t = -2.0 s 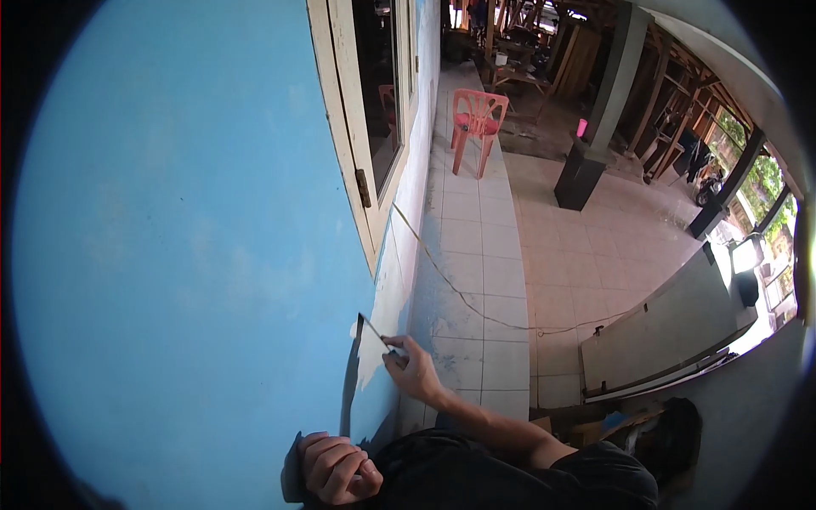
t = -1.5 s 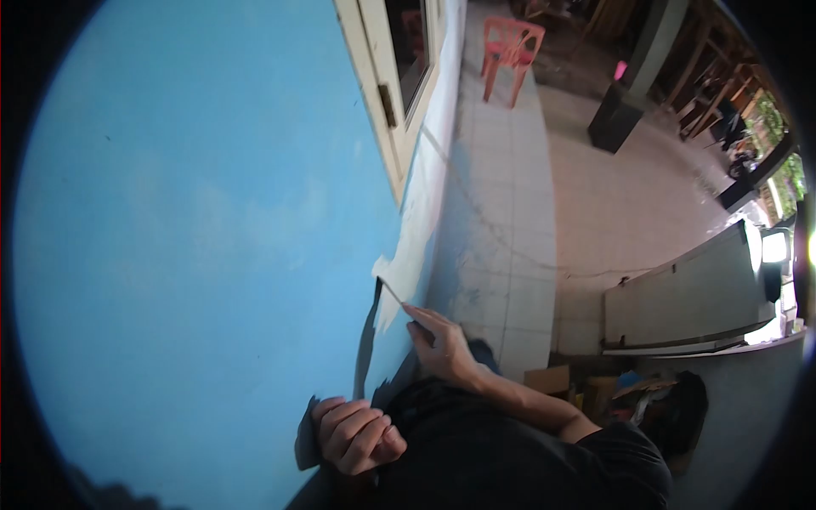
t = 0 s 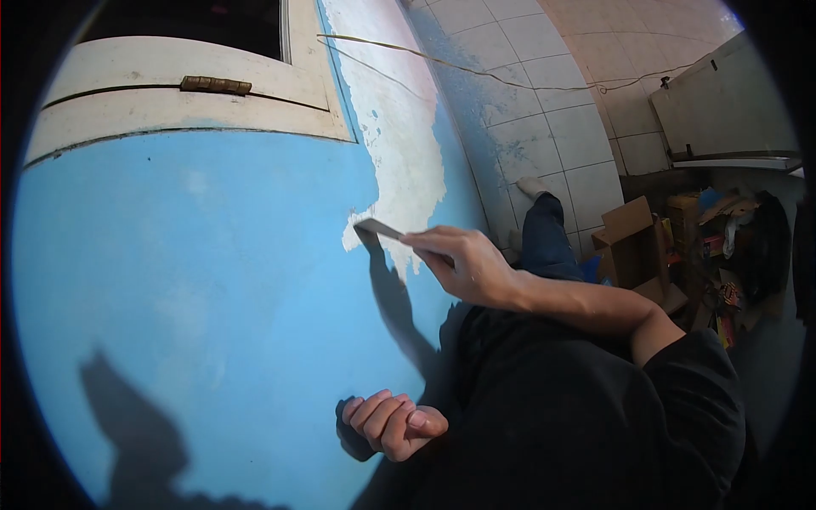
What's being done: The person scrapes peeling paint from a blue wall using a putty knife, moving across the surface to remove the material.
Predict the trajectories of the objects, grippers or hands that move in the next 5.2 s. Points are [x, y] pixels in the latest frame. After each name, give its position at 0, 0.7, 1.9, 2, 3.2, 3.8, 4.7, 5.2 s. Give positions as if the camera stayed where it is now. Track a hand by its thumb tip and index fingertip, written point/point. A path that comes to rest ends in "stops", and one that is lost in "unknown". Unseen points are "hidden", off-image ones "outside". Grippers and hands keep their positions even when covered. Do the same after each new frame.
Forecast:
metal putty knife: [400, 237] [394, 218] [406, 221] [408, 224] [410, 224] [410, 224] [407, 219] [402, 201]
left hand: [405, 416]/[403, 408] [405, 409]/[404, 404] [408, 410]/[405, 404] [409, 410]/[407, 405] [409, 403]/[404, 400] stops
right hand: [426, 253]/[408, 238] [419, 234]/[402, 221] [429, 236]/[414, 225] [431, 238]/[415, 227] [429, 237]/[415, 224] [433, 239]/[418, 229] [430, 236]/[416, 225] [421, 219]/[408, 205]

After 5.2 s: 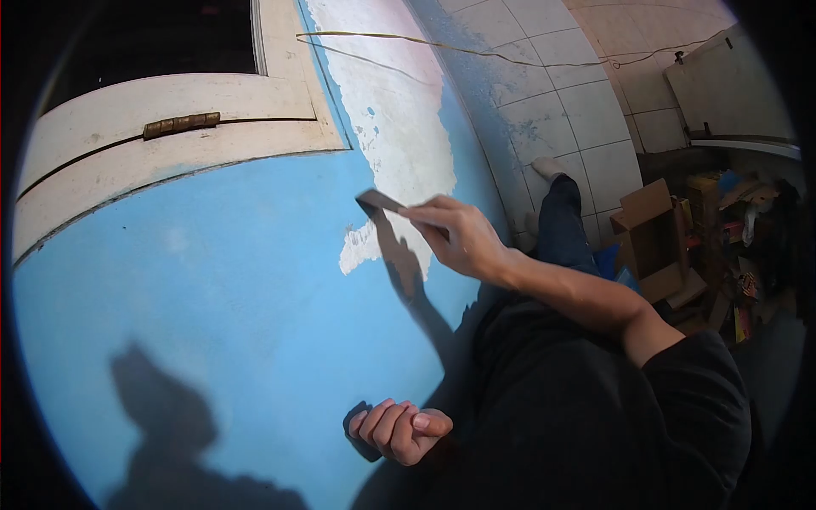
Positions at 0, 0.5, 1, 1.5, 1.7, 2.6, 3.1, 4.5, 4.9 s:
metal putty knife: [399, 209] [408, 241] [407, 252] [408, 248] [404, 235] [403, 219] [416, 217] [397, 234] [414, 222]
left hand: [410, 418]/[407, 414] [408, 413]/[405, 409] [408, 414]/[406, 408] [408, 416]/[405, 408] [408, 414]/[405, 407] [412, 416]/[409, 409] [410, 414]/[407, 407] [421, 418]/[394, 455] [429, 357]/[393, 429]
right hand: [421, 227]/[406, 213] [437, 257]/[420, 244] [436, 269]/[418, 258] [437, 268]/[417, 253] [436, 265]/[417, 251] [426, 238]/[412, 225] [428, 234]/[416, 216] [417, 220]/[397, 221] [418, 227]/[428, 224]

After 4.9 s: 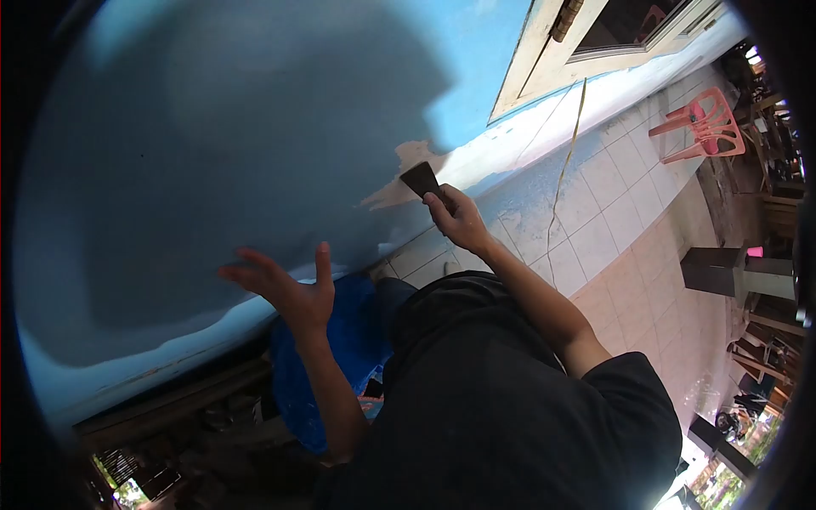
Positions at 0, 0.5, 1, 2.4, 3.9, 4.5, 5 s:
metal putty knife: [432, 191] [421, 189] [418, 181] [413, 169] [412, 173] [396, 186] [413, 181]
left hand: [324, 249]/[239, 251] [332, 242]/[241, 251] [332, 242]/[244, 252] [296, 267]/[237, 265] [235, 284]/[235, 270] [237, 311]/[236, 287] [237, 316]/[235, 292]
right hand: [430, 197]/[432, 203] [409, 188]/[410, 192] [406, 180]/[405, 192] [407, 167]/[403, 186] [423, 143]/[401, 175] [408, 165]/[384, 196] [428, 156]/[401, 189]

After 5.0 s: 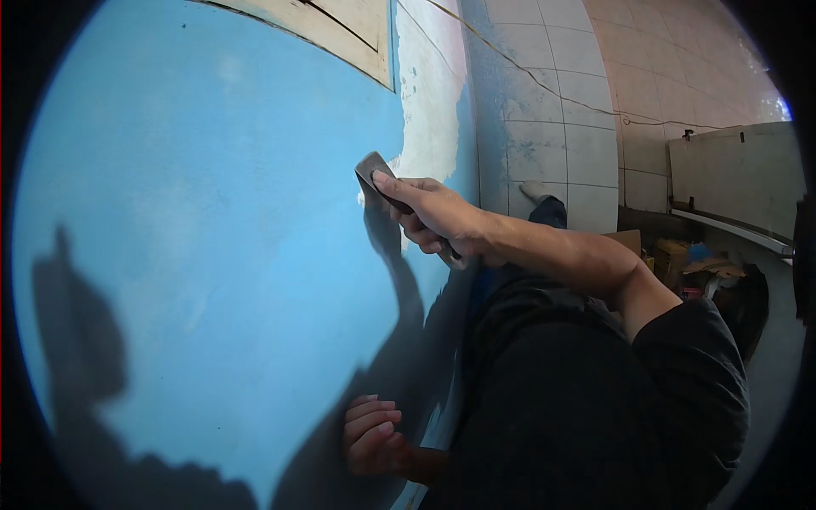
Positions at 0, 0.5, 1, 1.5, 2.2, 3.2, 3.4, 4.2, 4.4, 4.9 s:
metal putty knife: [399, 203] [397, 215] [396, 224] [388, 191] [399, 212] [406, 237] [398, 211] [405, 225] [404, 205] [407, 226]
right hand: [381, 176]/[402, 218] [379, 190]/[406, 232] [381, 202]/[406, 237] [372, 158]/[392, 198] [379, 183]/[405, 218] [386, 211]/[410, 248] [380, 180]/[401, 222] [383, 190]/[406, 230] [384, 172]/[407, 213] [386, 190]/[408, 231]

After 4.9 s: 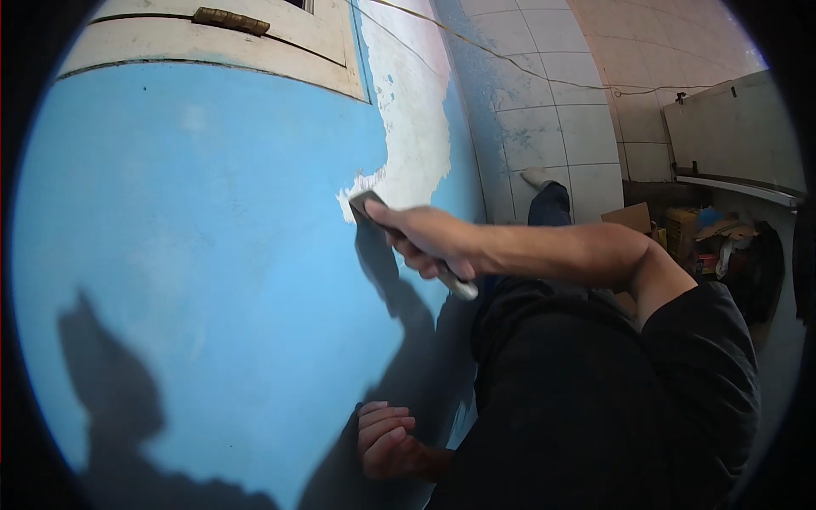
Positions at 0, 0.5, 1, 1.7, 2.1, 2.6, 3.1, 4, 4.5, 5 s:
metal putty knife: [395, 235] [389, 223] [388, 231] [384, 195] [442, 230] [379, 215] [377, 213] [379, 215] [375, 191] [370, 184]
right hand: [369, 202]/[397, 240] [362, 190]/[389, 228] [363, 199]/[389, 235] [362, 159]/[365, 181] [450, 255]/[430, 216] [412, 248]/[383, 213] [413, 239]/[380, 209] [417, 240]/[381, 212] [412, 223]/[380, 190] [402, 215]/[371, 182]

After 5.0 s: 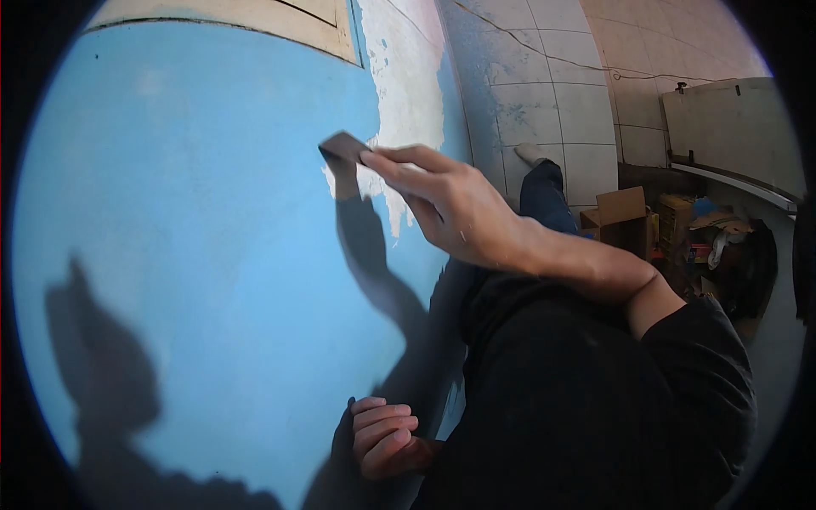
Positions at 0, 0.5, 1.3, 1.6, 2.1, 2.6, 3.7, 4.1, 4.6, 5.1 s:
metal putty knife: [365, 157] [368, 197] [371, 190] [372, 196] [365, 170] [366, 180] [368, 173] [374, 185] [368, 157] [370, 153]
right hand: [403, 194]/[367, 154] [415, 233]/[375, 198] [419, 221]/[373, 187] [413, 224]/[374, 184] [415, 209]/[368, 170] [419, 225]/[373, 189] [415, 215]/[371, 179] [413, 210]/[377, 171] [409, 198]/[374, 161] [410, 192]/[374, 157]

